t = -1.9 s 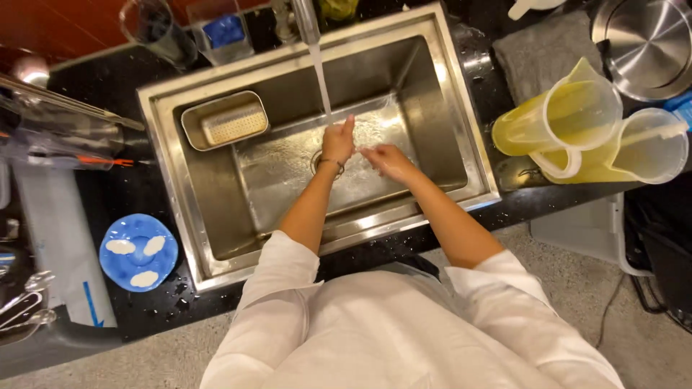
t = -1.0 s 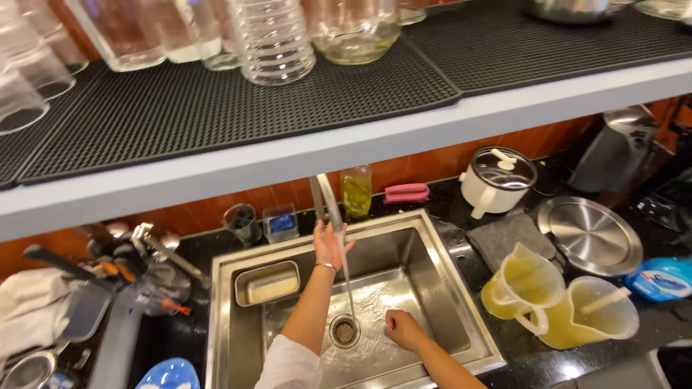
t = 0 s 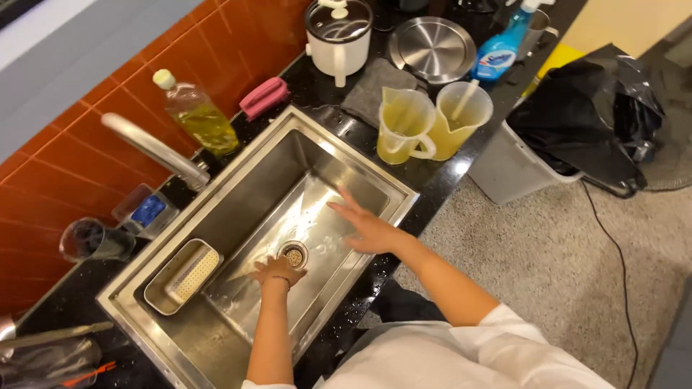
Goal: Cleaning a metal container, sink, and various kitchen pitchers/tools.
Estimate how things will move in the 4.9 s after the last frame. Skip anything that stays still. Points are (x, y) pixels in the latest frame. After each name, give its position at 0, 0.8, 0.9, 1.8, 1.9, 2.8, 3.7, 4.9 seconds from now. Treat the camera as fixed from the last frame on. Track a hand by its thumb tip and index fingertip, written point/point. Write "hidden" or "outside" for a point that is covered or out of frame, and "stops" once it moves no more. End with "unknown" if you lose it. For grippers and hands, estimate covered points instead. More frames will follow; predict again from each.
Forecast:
yellow translucent plastic pitcher: (403, 126) (389, 122) (371, 140) (267, 269) (284, 252) (260, 281) (396, 195) outside
yellow translucent plastic pitcher: (458, 117) (453, 106) (444, 107) (319, 166) (312, 176) (293, 227) (355, 164) hidden
left hand: (306, 273)/(280, 250) (423, 145)/(387, 103) (399, 166)/(360, 111) (293, 277)/(241, 249) (313, 265)/(263, 242) (299, 268)/(257, 248) (424, 233)/(313, 181) outside
right hand: (349, 242)/(330, 205) (447, 136)/(475, 95) (445, 130)/(471, 80) (320, 185)/(314, 154) (322, 189)/(319, 167) (302, 229)/(304, 195) (390, 230)/(383, 195) outside

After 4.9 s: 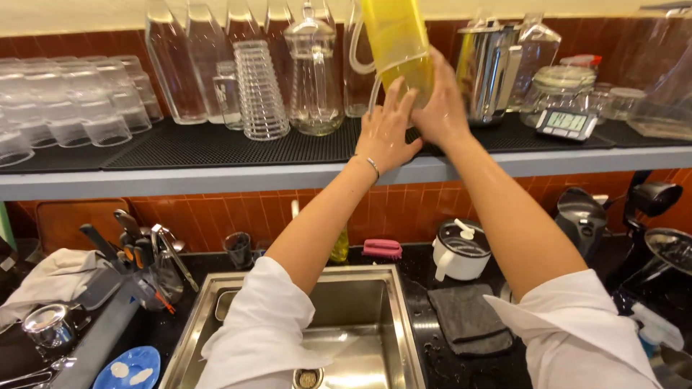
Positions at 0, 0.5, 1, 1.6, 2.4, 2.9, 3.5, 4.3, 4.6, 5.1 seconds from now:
yellow translucent plastic pitcher: (404, 73) (419, 91) hidden hidden hidden hidden hidden hidden hidden hidden
yellow translucent plastic pitcher: (393, 24) (417, 63) hidden hidden hidden hidden hidden hidden hidden hidden
folded gray cloth: (468, 318) (468, 318) (468, 318) (468, 318) (475, 308) (512, 373) (441, 317) stops
small steel jug: (682, 382) (682, 382) (682, 382) (682, 382) (682, 382) (682, 382) (689, 381) outside (476, 363) (331, 350)
left hand: (417, 144)/(411, 92) (414, 126)/(405, 113) (378, 257)/(372, 236) outside (516, 333)/(499, 294) outside/(546, 360) (484, 322)/(464, 298) (483, 332)/(463, 299) (403, 336)/(403, 324) outside/(227, 383)
right hand: (402, 104)/(432, 44) (404, 118)/(456, 57) unknown

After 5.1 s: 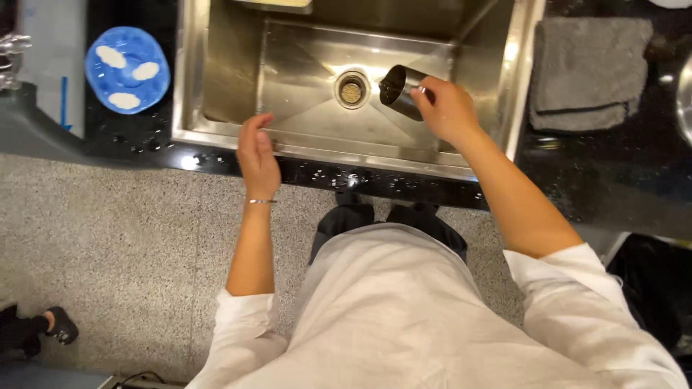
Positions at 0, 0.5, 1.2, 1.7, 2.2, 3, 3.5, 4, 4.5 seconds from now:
small steel jug: (404, 91) (418, 58) (507, 116) (665, 150) (682, 154) stops
left hand: (262, 129)/(269, 116) (281, 129)/(277, 109) (494, 167)/(500, 138) outside outside outside outside outside outside
right hand: (413, 91)/(420, 93) (379, 104)/(387, 106) (539, 148)/(527, 156) (655, 199)/(642, 196) outside outside outside outside outside

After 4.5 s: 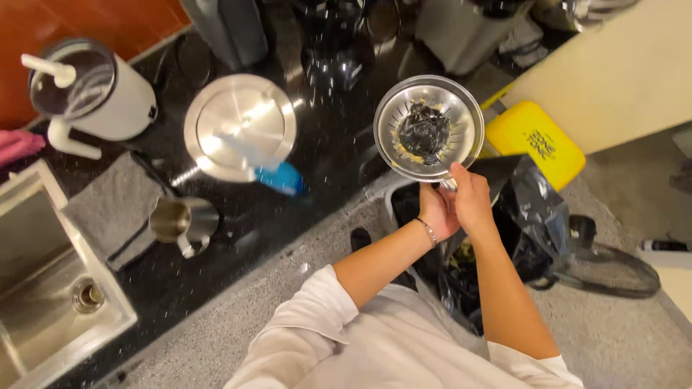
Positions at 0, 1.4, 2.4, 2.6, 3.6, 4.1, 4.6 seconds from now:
steel juicer strainer bowl: (428, 128) (28, 272) (97, 275) stops
black ribbed juicer cone: (424, 131) (47, 268) (117, 267) (117, 267) (120, 271) (33, 288) outside
round metal drain strainer: (89, 295) (89, 295) (89, 295) (85, 287) (27, 357) stops
left hand: (427, 169)/(455, 174) outside outside outside outside outside outside
right hand: (456, 165)/(444, 178) (68, 270)/(90, 287) (69, 297)/(74, 289) (92, 305)/(94, 294) (116, 283)/(97, 271) (3, 313)/(19, 282) outside

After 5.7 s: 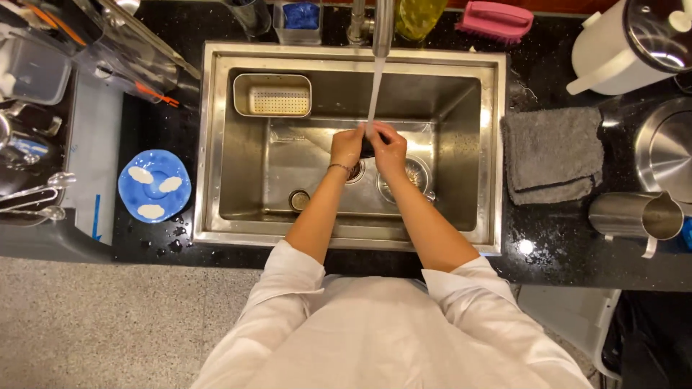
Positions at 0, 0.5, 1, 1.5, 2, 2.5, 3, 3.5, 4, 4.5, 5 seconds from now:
black ribbed juicer cone: (368, 145) (371, 133) (366, 145) (369, 145) (337, 134) (282, 172) (275, 163) (299, 154) (346, 167) (346, 163) (334, 170)
blue scrubbing sponge: (301, 15) (301, 15) (301, 15) (301, 15) (301, 15) (301, 15) (302, 18) (312, 72) (349, 161) (346, 158) (350, 166)
left hand: (364, 125)/(368, 137) (366, 117)/(369, 124) (361, 120)/(367, 118) (363, 110)/(372, 107) (346, 129)/(332, 120) (258, 161)/(275, 161) (245, 149)/(264, 156) (273, 140)/(290, 134) (327, 136)/(339, 167) (327, 139)/(349, 155) (314, 158)/(328, 153)
right hand: (370, 129)/(369, 121) (377, 121)/(367, 120) (368, 124)/(374, 126) (370, 124)/(368, 120) (352, 127)/(358, 124) (284, 42)/(294, 32) (268, 27)/(300, 49) (302, 82)/(317, 70) (340, 167)/(341, 162) (339, 163)/(342, 156) (340, 175)/(340, 156)

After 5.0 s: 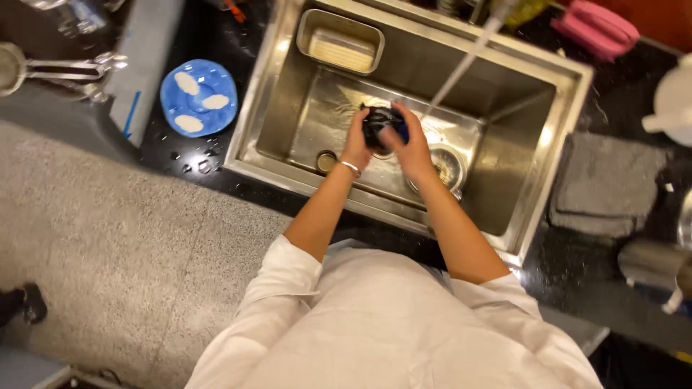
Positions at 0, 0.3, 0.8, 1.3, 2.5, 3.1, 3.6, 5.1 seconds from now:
black ribbed juicer cone: (378, 128) (364, 123) (379, 103) (362, 173) hidden hidden hidden (361, 138)
black inner juicer reamer: hidden hidden (334, 120) (329, 124) (372, 126) (372, 125) (383, 135) (411, 127)
blue scrubbing sponge: (399, 126) (395, 124) (388, 120) (379, 169) (392, 123) (392, 134) (397, 125) (417, 153)
left hand: (363, 109)/(377, 108) (337, 102)/(361, 100) (309, 97)/(336, 98) (312, 107)/(335, 105) (360, 99)/(365, 105) (360, 102)/(368, 105) (371, 105)/(381, 115) (389, 115)/(402, 121)
right hand: (389, 131)/(394, 111) (353, 141)/(366, 105) (363, 124)/(378, 95) (376, 181)/(374, 162) (396, 126)/(388, 120) (401, 133)/(401, 122) (402, 122)/(398, 125) (436, 139)/(424, 131)

